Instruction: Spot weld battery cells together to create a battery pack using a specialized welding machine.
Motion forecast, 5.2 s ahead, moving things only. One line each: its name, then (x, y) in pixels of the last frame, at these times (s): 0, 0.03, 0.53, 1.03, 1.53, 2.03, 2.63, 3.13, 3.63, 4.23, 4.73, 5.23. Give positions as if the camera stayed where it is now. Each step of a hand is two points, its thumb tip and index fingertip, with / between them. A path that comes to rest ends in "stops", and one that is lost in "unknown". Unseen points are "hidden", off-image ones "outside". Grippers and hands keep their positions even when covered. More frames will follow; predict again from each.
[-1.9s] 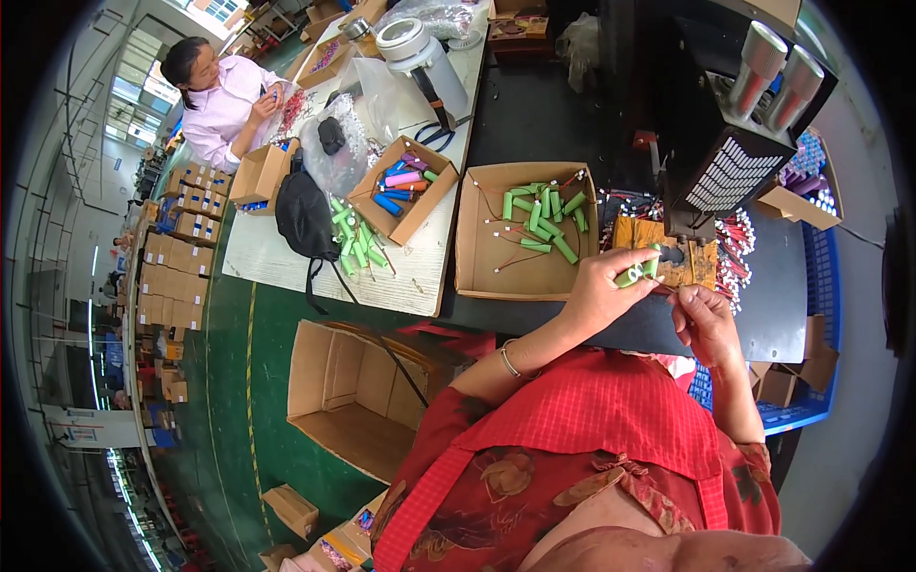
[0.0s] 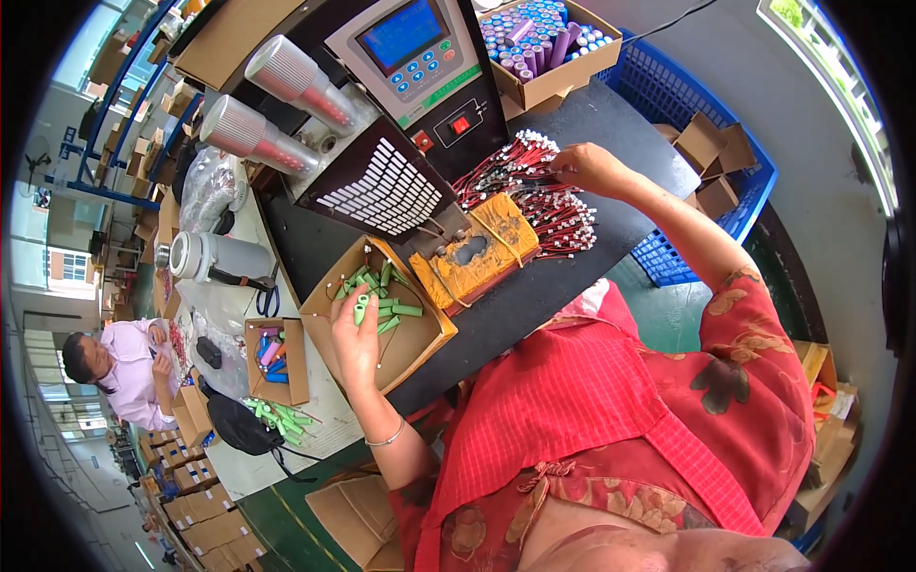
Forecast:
handful of green battery cells: (361, 307) (362, 307) (425, 294) (469, 281) (479, 285) (462, 265) (458, 261) (456, 263) (450, 262) (396, 286) (463, 246) (465, 246)
red and black connector wire: hidden hidden (594, 158) (538, 302) (517, 282) (481, 238) (486, 242) (481, 244) (476, 243) hidden hidden hidden
red and black connector wire: hidden hidden hidden hidden hidden hidden hidden hidden hidden (535, 143) (500, 233) (489, 236)
left hand: (373, 299)/(363, 288) (375, 299)/(366, 287) (448, 290)/(439, 270) (492, 278)/(485, 259) (501, 282)/(492, 263) (476, 257)/(461, 244) (472, 258)/(461, 249) (471, 259)/(464, 257) (461, 261)/(456, 255) (409, 281)/(398, 263) (471, 254)/(460, 240) (471, 253)/(459, 238)
right hand: (563, 174)/(560, 171) (562, 174)/(561, 173) (583, 165)/(578, 159) (555, 300)/(552, 295) (518, 285)/(521, 289) (494, 238)/(503, 246) (494, 246)/(496, 249) (491, 245)/(497, 255) (494, 238)/(491, 242) (537, 148)/(539, 144) (513, 236)/(520, 240) (504, 237)/(510, 244)

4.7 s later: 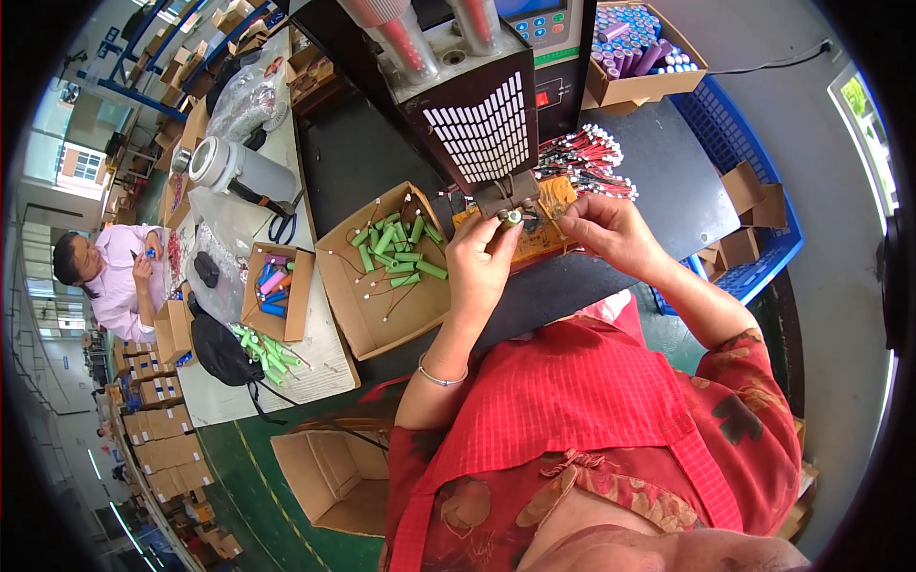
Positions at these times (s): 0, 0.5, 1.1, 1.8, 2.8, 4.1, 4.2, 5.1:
red and black connector wire: (552, 216) (540, 216) (536, 254) (529, 221) hidden hidden hidden hidden
left hand: (516, 229)/(509, 212) (517, 228)/(509, 210) (506, 249)/(500, 222) (510, 232)/(503, 221) (302, 344)/(294, 337) (269, 326)/(247, 322) (277, 326)/(255, 321) (318, 285)/(306, 288)
right hand: (566, 222)/(569, 228) (555, 221)/(558, 229) (563, 255)/(562, 249) (535, 226)/(534, 225) (495, 359)/(489, 358) (483, 352)/(477, 351) stops

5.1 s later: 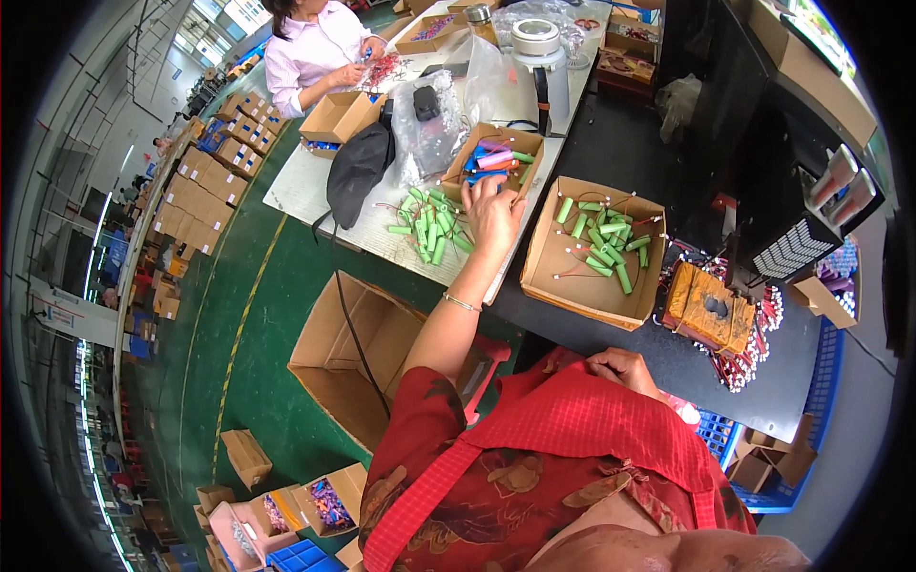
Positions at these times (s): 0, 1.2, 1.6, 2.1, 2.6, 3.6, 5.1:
green battery cell: hidden (406, 146) (576, 203) (640, 383) (676, 356) (704, 315) (706, 299)
red and black connector wire: hidden hidden hidden hidden (775, 325) (718, 338) (725, 312)
left hand: (524, 205)/(514, 199) (396, 143)/(404, 138) (558, 194)/(571, 196) (639, 383)/(654, 373) (674, 367)/(688, 350) (706, 330)/(710, 311) (708, 310)/(712, 299)
right hand: (594, 368)/(591, 365) (597, 367)/(594, 363) (607, 374)/(602, 367) (765, 350)/(765, 347) (770, 324)/(772, 324) (723, 344)/(714, 350) (731, 322)/(722, 332)

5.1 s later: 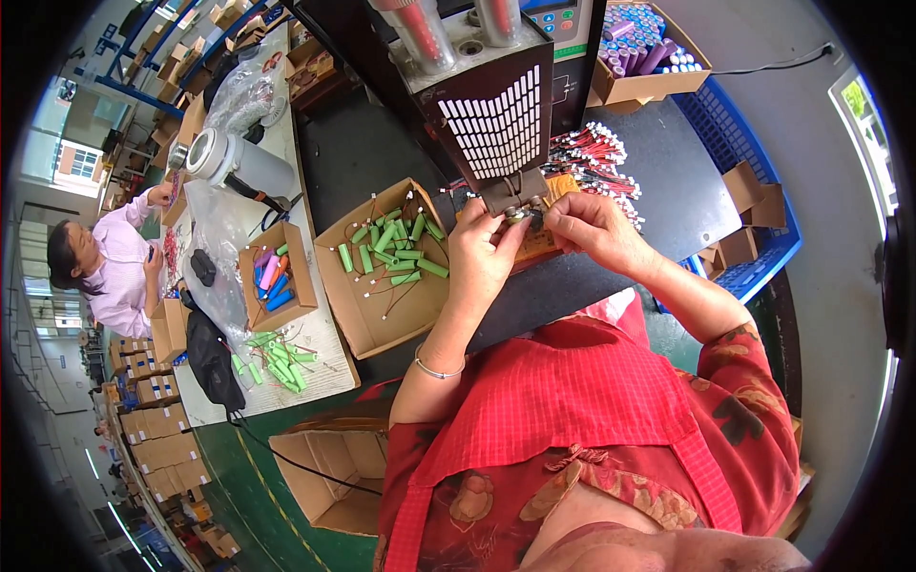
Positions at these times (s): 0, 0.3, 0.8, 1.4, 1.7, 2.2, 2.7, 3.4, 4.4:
green battery cell: (512, 216) (514, 216) (514, 227) (513, 221) (510, 215) (428, 236) hidden hidden hidden
green battery cell: (239, 366) (239, 366) (239, 366) (239, 366) (239, 366) (239, 366) (249, 361) (276, 347) (460, 304)
red and black connector wire: (538, 213) (537, 212) (544, 241) (533, 220) (529, 215) (465, 236) hidden hidden hidden
left hand: (525, 223)/(519, 211) (526, 224)/(520, 212) (519, 238)/(516, 222) (518, 230)/(513, 218) (516, 225)/(511, 212) (438, 250)/(414, 224) (243, 365)/(240, 365) (277, 348)/(266, 319) (447, 294)/(457, 275)
right hand: (551, 217)/(554, 232) (549, 219)/(550, 232) (563, 250)/(556, 249) (545, 232)/(541, 225) (540, 225)/(536, 221) (561, 224)/(551, 215) (559, 216)/(551, 211) (543, 236)/(538, 233) (535, 306)/(511, 291)

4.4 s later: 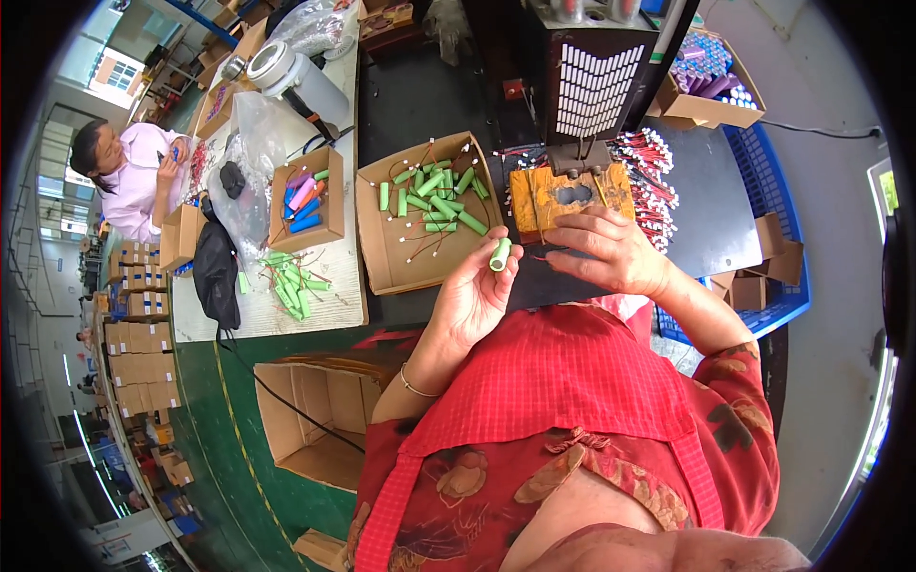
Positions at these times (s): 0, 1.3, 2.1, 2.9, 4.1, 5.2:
green battery cell: (499, 255) (564, 192) (467, 201) hidden hidden hidden
green battery cell: (243, 283) (243, 283) (243, 283) (236, 266) (531, 212) (565, 182)
left hand: (486, 245)/(499, 230) (570, 200)/(571, 182) (469, 214)/(440, 175) (245, 269)/(236, 265) (538, 222)/(537, 209) (565, 197)/(572, 177)
right hand: (568, 276)/(552, 253) (597, 209)/(591, 199) (598, 213)/(592, 205) (589, 211)/(582, 204) (615, 210)/(606, 205) (581, 191)/(589, 198)

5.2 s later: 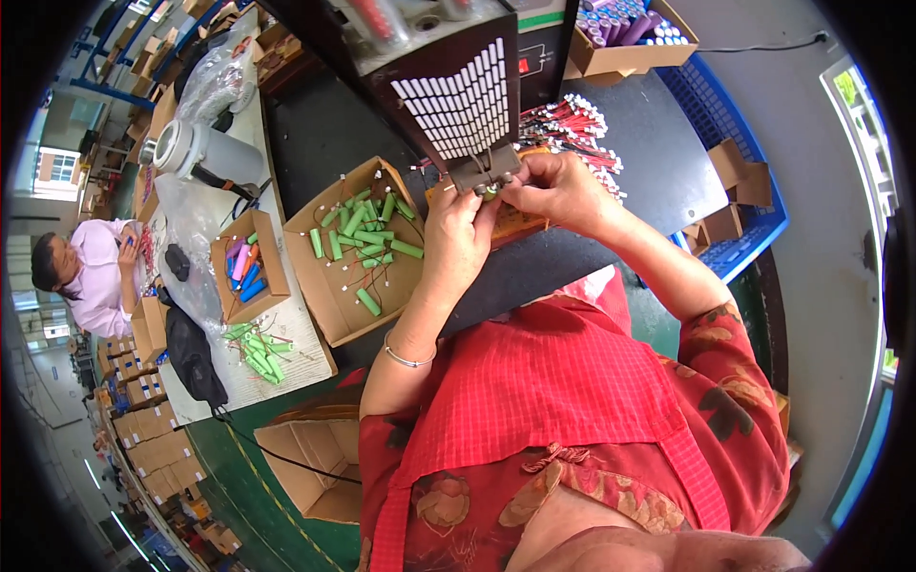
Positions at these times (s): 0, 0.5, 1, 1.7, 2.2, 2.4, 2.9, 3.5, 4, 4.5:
green battery cell: (487, 190) (373, 255) hidden hidden hidden hidden hidden hidden hidden hidden
green battery cell: hidden hidden hidden (212, 289) (420, 251) (431, 235) (492, 196) (491, 193) (337, 265) hidden
left hand: (493, 203)/(494, 181) (388, 262)/(361, 227) (233, 324)/(230, 333) (199, 304)/(196, 291) (422, 270)/(411, 241) (437, 243)/(429, 217) (495, 209)/(489, 194) (492, 206)/(489, 184) (304, 278)/(290, 264) (256, 345)/(256, 350)
right hand: (506, 195)/(518, 199) (540, 188)/(535, 194) (536, 192)/(533, 189) (474, 254)/(465, 249) (450, 269)/(449, 257) (515, 231)/(512, 240) (518, 205)/(519, 201) (515, 198)/(513, 190) (539, 191)/(535, 193) (534, 188)/(535, 191)

